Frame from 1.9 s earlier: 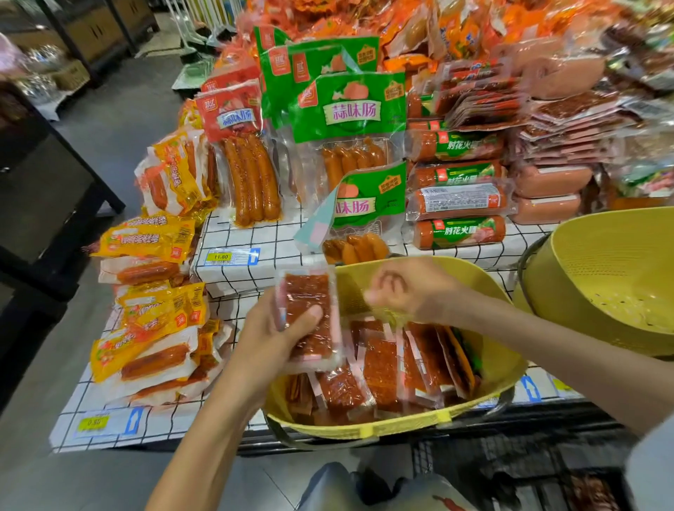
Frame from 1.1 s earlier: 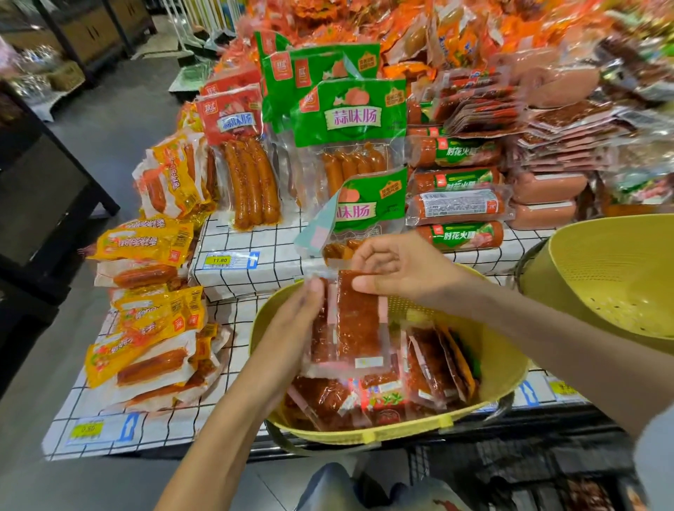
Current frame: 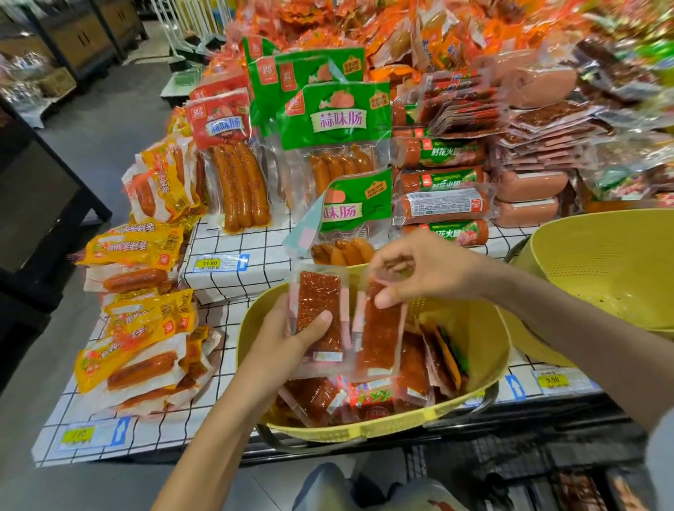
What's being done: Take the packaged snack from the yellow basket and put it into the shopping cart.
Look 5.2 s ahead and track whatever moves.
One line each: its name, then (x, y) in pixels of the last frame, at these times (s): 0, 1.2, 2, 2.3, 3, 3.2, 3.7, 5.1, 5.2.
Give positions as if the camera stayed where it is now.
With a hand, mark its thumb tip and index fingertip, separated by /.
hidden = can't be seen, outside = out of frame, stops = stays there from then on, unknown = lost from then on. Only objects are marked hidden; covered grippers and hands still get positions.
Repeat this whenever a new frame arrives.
stack of pink-edged dark red snack packets: (319, 316) (312, 320) (338, 314) (334, 312) (657, 424) outside outside outside outside
stack of pink-edged dark red snack packets: (380, 329) (341, 327) (377, 311) (385, 311) outside outside outside outside outside
left hand: (329, 310)/(329, 291) (341, 310)/(334, 285) (344, 310)/(363, 289) (344, 314)/(350, 278) (631, 398)/(596, 343) outside outside outside outside
right hand: (371, 306)/(369, 293) (337, 299)/(352, 277) (377, 293)/(333, 296) (385, 313)/(348, 298) outside outside outside outside outside

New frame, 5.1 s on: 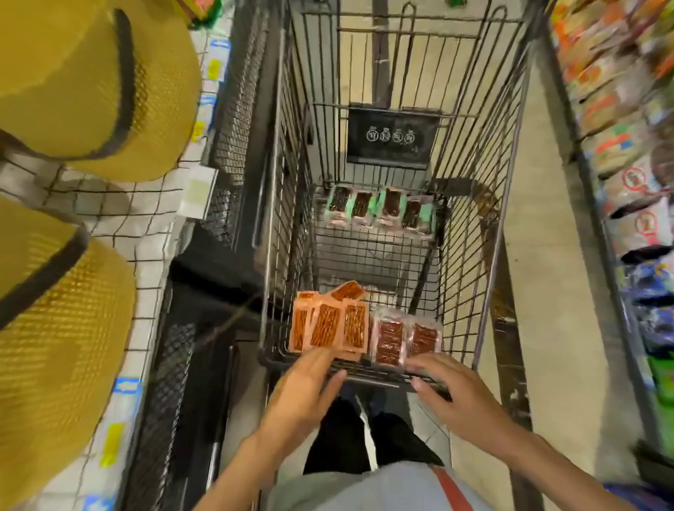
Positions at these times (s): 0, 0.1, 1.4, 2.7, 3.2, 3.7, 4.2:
left hand: (344, 369)/(347, 342) (318, 401)/(316, 370) unknown
right hand: (411, 381)/(397, 361) (405, 397)/(390, 382) unknown

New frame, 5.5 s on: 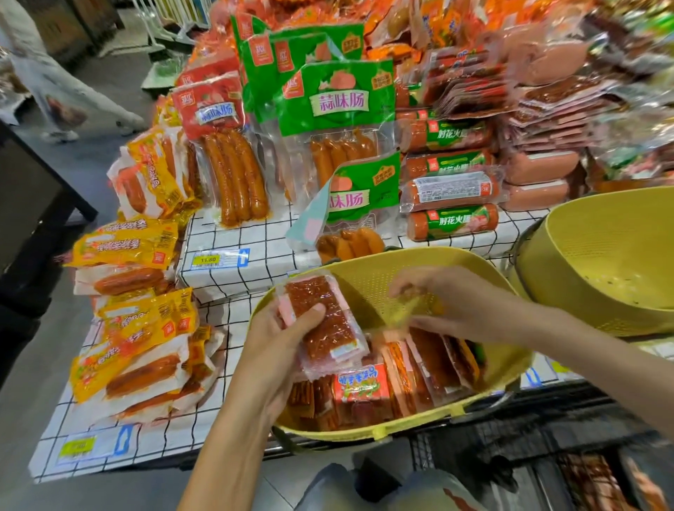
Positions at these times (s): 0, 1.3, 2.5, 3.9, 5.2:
stack of pink-edged dark red snack packets: (321, 322) (272, 346) (367, 334) outside outside
stack of pink-edged dark red snack packets: hidden (359, 366) (409, 333) outside outside
left hand: (326, 309)/(323, 290) (282, 334)/(275, 303) (384, 338)/(394, 271) outside outside
right hand: (401, 327)/(379, 298) (356, 370)/(355, 330) (398, 304)/(345, 303) outside outside

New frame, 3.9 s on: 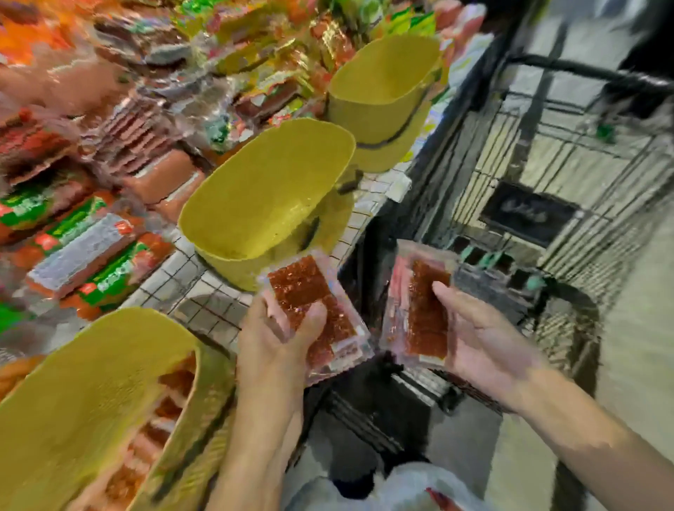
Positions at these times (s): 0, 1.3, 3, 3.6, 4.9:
stack of pink-edged dark red snack packets: (314, 314) (485, 359) hidden hidden hidden
stack of pink-edged dark red snack packets: (423, 308) (516, 368) hidden hidden hidden
left hand: (324, 310)/(307, 279) (475, 360)/(466, 349) outside outside outside
right hand: (432, 296)/(401, 291) (515, 374)/(521, 372) outside outside outside

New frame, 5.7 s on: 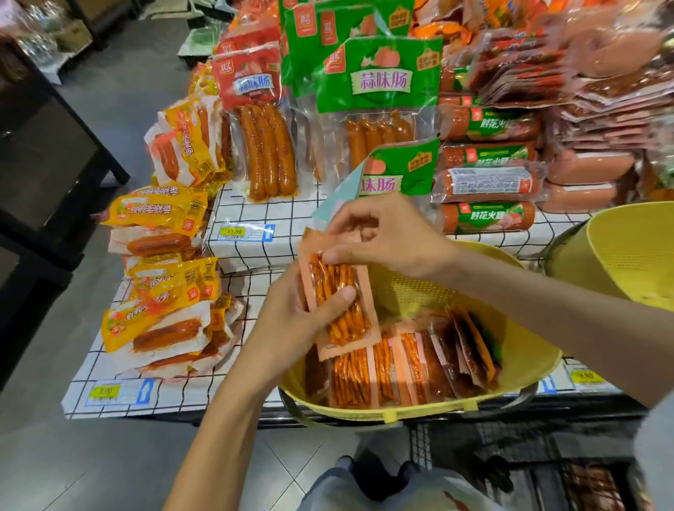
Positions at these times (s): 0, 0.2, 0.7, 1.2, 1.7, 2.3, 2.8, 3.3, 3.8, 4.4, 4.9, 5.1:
stack of orange spicy stick packets: (337, 297) (295, 300) (281, 297) (300, 314) (267, 307) (282, 306) (285, 307) (268, 301) (289, 319) (244, 317) (295, 306) (329, 304)
stack of orange spicy stick packets: hidden hidden hidden hidden hidden hidden (340, 366) (340, 366) (340, 366) (339, 349) (339, 292) (373, 320)
left hand: (351, 287)/(346, 263) (308, 287)/(304, 268) (291, 283)/(288, 262) (322, 309)/(307, 274) (282, 296)/(271, 269) (311, 305)/(286, 272) (301, 307)/(288, 274) (288, 294)/(272, 266) (321, 339)/(305, 284) (266, 327)/(250, 282) (345, 323)/(331, 281) (357, 305)/(353, 285)
right hand: (319, 254)/(323, 240) (360, 314)/(364, 303) (376, 304)/(375, 296) (316, 264)/(332, 253) (354, 334)/(360, 310) (317, 287)/(333, 286) (372, 338)/(377, 318) (358, 268)/(359, 272) (279, 255)/(289, 245) (334, 351)/(343, 311) (338, 264)/(323, 263) (343, 267)/(335, 268)

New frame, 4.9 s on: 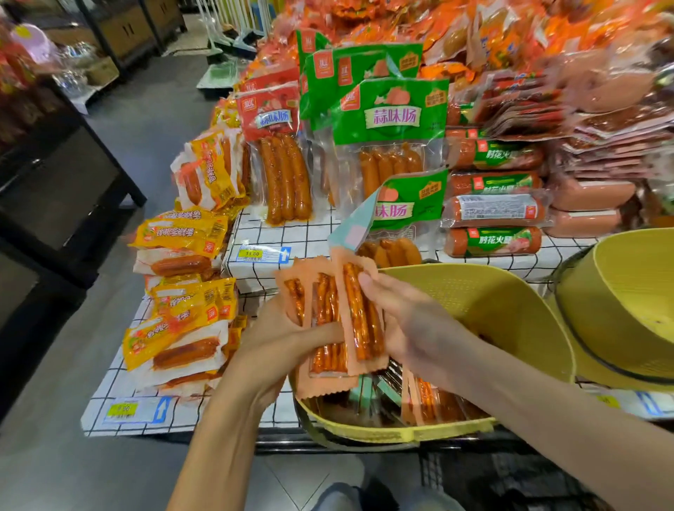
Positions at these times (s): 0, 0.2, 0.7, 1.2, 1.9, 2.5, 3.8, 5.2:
stack of orange spicy stick packets: (319, 325) (352, 323) (397, 325) (431, 312) (433, 313) (532, 352) outside outside
stack of orange spicy stick packets: (362, 312) (392, 338) (434, 334) (468, 324) (502, 329) outside outside outside
left hand: (365, 342)/(351, 302) (375, 324)/(371, 306) (425, 335)/(412, 295) (438, 278)/(445, 261) (417, 263)/(403, 257) (523, 323)/(518, 309) outside outside
right hand: (357, 285)/(342, 284) (361, 289)/(353, 289) (410, 279)/(377, 304) (440, 291)/(398, 290) (475, 313)/(425, 294) outside/(610, 367) outside outside

